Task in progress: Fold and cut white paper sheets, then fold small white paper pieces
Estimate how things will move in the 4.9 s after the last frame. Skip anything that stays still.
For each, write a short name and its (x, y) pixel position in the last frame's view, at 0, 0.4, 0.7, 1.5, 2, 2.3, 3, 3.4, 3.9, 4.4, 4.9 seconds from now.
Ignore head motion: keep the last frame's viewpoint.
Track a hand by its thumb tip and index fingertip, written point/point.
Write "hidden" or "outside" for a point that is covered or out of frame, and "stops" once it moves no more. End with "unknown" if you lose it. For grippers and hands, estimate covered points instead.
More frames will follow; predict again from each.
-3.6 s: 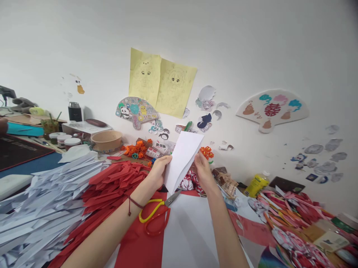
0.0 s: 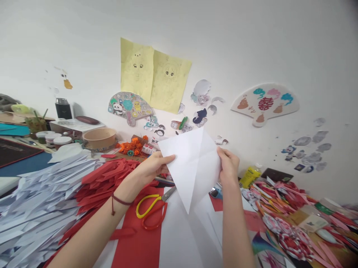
white paper sheet: (194, 162) (196, 173) (182, 199) (182, 199) (184, 208) (184, 209) (182, 208) (182, 199) (180, 192) (184, 205) (178, 216)
left hand: (178, 156)/(179, 157) (164, 147)/(169, 141) (187, 164)/(185, 163) (186, 164)/(185, 165) (187, 161)/(186, 165) (186, 160)/(185, 164) (184, 157)/(184, 161) (184, 158)/(184, 160) (174, 162)/(169, 165) (170, 175)/(164, 178) (168, 182)/(164, 186)
right hand: (217, 148)/(216, 149) (206, 153)/(206, 155) (188, 164)/(187, 167) (187, 165)/(186, 169) (189, 162)/(190, 167) (189, 161)/(189, 165) (189, 160)/(189, 164) (192, 160)/(193, 163) (189, 164)/(191, 168) (192, 172)/(188, 170) (192, 189)/(187, 179)

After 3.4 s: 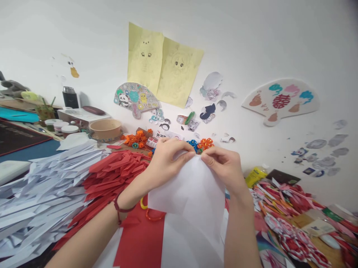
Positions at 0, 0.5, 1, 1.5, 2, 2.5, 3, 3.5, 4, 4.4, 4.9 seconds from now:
white paper sheet: (190, 195) (186, 187) (188, 200) (182, 210) (174, 223) (179, 226) (180, 226) (181, 222) (175, 225) stops
left hand: (194, 153)/(193, 156) (182, 157)/(176, 160) (175, 170)/(169, 172) (173, 177)/(168, 179) (165, 186)/(162, 190) (164, 188)/(160, 193) (166, 191)/(163, 198) (172, 190)/(164, 205) (165, 198)/(159, 206) (167, 194)/(157, 202) (166, 197)/(159, 212)
right hand: (202, 156)/(202, 159) (197, 160)/(198, 164) (197, 168)/(193, 166) (196, 185)/(191, 175) (188, 193)/(184, 183) (187, 193)/(183, 182) (187, 193)/(184, 182) (188, 196)/(182, 186) stops

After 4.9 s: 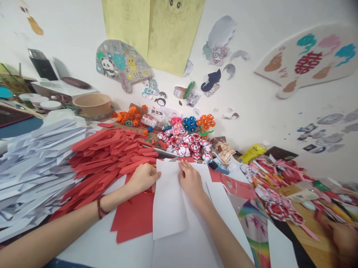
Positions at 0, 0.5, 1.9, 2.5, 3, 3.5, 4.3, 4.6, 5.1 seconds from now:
white paper sheet: (169, 197) (169, 197) (174, 196) (171, 194) (167, 189) stops
left hand: (160, 173)/(153, 187) (161, 174)/(152, 186) (163, 177)/(150, 191) (165, 184)/(151, 194) (162, 179)/(150, 188) (162, 181)/(148, 191) (160, 187)/(144, 200) stops

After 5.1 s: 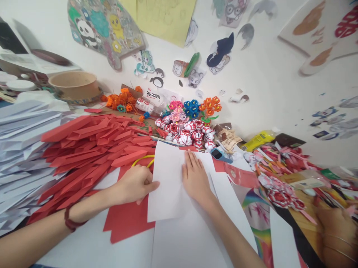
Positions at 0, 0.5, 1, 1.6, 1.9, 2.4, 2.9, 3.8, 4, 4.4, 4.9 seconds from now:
white paper sheet: (167, 182) (168, 183) (168, 183) (167, 186) (167, 184) (166, 182) (165, 181) (172, 174) (170, 175) (157, 177) (160, 174)
left hand: (160, 182)/(140, 197) (160, 183)/(142, 201) (160, 193)/(142, 206) (159, 196)/(136, 210) (159, 195)/(138, 210) (156, 204)/(135, 210) (152, 204)/(131, 212) (161, 186)/(152, 193) (162, 179)/(163, 177) (150, 158)/(154, 155) (137, 148)/(135, 130)
right hand: (185, 165)/(186, 152) (186, 166)/(187, 153) (184, 175)/(184, 161) unknown

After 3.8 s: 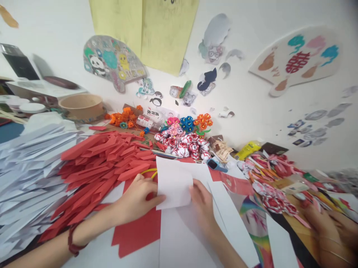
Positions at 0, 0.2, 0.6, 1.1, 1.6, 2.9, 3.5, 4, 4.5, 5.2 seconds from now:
white paper sheet: (175, 184) (173, 185) (162, 187) (165, 184) (177, 164) (178, 132) (180, 134) stops
left hand: (166, 196)/(157, 204) (168, 188)/(167, 187) (157, 170)/(159, 167) (145, 162)/(143, 146) (184, 169)/(184, 150) (178, 116)/(177, 114) (179, 121)/(177, 112) (178, 114)/(179, 114) (178, 113)/(178, 119) (175, 115)/(174, 117)
right hand: (192, 186)/(185, 181) (186, 193)/(182, 192) (179, 195)/(175, 190) (184, 201)/(181, 203) (192, 170)/(182, 165) (199, 124)/(197, 138) (202, 125)/(200, 139) (199, 125)/(199, 138) stops

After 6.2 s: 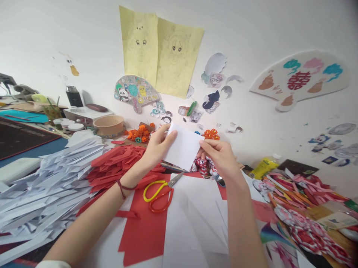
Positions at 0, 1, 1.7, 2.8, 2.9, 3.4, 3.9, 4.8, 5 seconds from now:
left hand: (178, 131)/(178, 131) (178, 131)/(179, 132) (184, 146)/(181, 146) (185, 145)/(181, 144) (185, 143)/(182, 142) (177, 131)/(173, 137) (170, 128)/(163, 141) (178, 137)/(164, 147) (175, 136)/(161, 145)
right hand: (200, 141)/(198, 153) (199, 142)/(198, 152) (200, 141)/(199, 150) (194, 145)/(199, 154) (194, 145)/(199, 155) (192, 148)/(199, 158) (192, 147)/(199, 158) (200, 144)/(206, 155) (200, 144)/(205, 154)

